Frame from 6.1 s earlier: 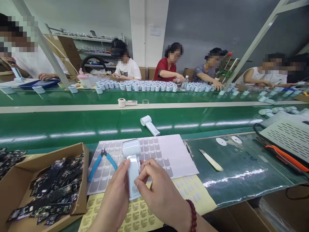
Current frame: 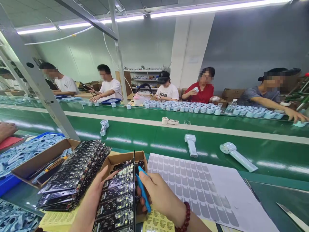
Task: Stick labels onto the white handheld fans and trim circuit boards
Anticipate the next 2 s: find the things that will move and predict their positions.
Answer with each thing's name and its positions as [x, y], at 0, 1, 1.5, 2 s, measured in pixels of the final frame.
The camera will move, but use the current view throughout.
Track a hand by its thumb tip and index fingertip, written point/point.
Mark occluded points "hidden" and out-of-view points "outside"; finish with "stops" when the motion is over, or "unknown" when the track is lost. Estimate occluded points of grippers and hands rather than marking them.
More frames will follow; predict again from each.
blue-handled cutters: [142, 184] [137, 193] [137, 198] [145, 186]
black circuit board panel: hidden [116, 197] [118, 197] [119, 181]
right hand: [136, 167]/[138, 192] [132, 180]/[129, 211] [136, 183]/[133, 206] [148, 170]/[141, 189]

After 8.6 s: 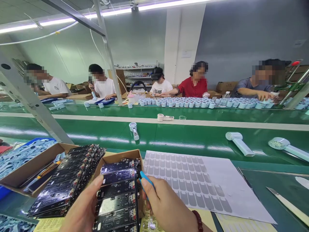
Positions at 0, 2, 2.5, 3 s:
blue-handled cutters: [145, 180] [135, 191] [133, 186] [138, 196]
black circuit board panel: [117, 197] [110, 190] [114, 187] [115, 179]
left hand: [102, 177]/[103, 174] [104, 176]/[103, 168] [109, 177]/[113, 175] [108, 172]/[104, 174]
right hand: [141, 176]/[145, 199] [129, 190]/[132, 211] [133, 170]/[130, 194] [135, 184]/[132, 207]

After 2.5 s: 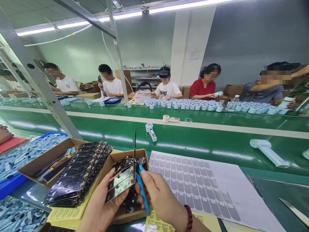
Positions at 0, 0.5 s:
blue-handled cutters: [141, 184] [145, 194]
black circuit board panel: [121, 184] [123, 176]
left hand: [116, 173]/[121, 172] [117, 168]/[112, 170]
right hand: [142, 168]/[137, 191] [143, 181]/[139, 204]

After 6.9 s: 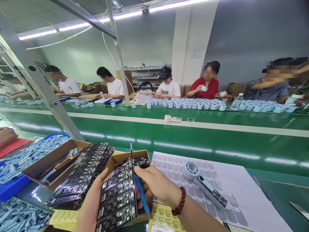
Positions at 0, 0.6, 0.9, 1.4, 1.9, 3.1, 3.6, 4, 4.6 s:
blue-handled cutters: [140, 187] [144, 197] [139, 198] [145, 200] [143, 199] [140, 212] [149, 201] [164, 219] [204, 219]
black circuit board panel: hidden [118, 189] [119, 190] [119, 199] hidden [122, 190] hidden hidden hidden
right hand: [132, 162]/[134, 186] [131, 183]/[140, 211] [138, 173]/[135, 196] [140, 178]/[138, 213] [141, 174]/[139, 204] [139, 192]/[127, 218] [147, 188]/[135, 197] [152, 229]/outside [194, 211]/[190, 224]

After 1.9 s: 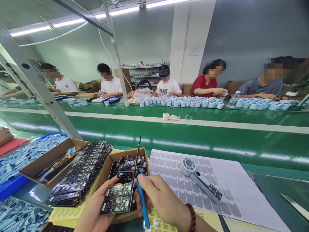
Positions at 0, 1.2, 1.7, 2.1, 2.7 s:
blue-handled cutters: [141, 195] [138, 207] [146, 196] [161, 213] [199, 212]
right hand: [138, 170]/[137, 199] [137, 187]/[125, 213] [145, 183]/[133, 193] [149, 222]/outside [191, 204]/[186, 217]

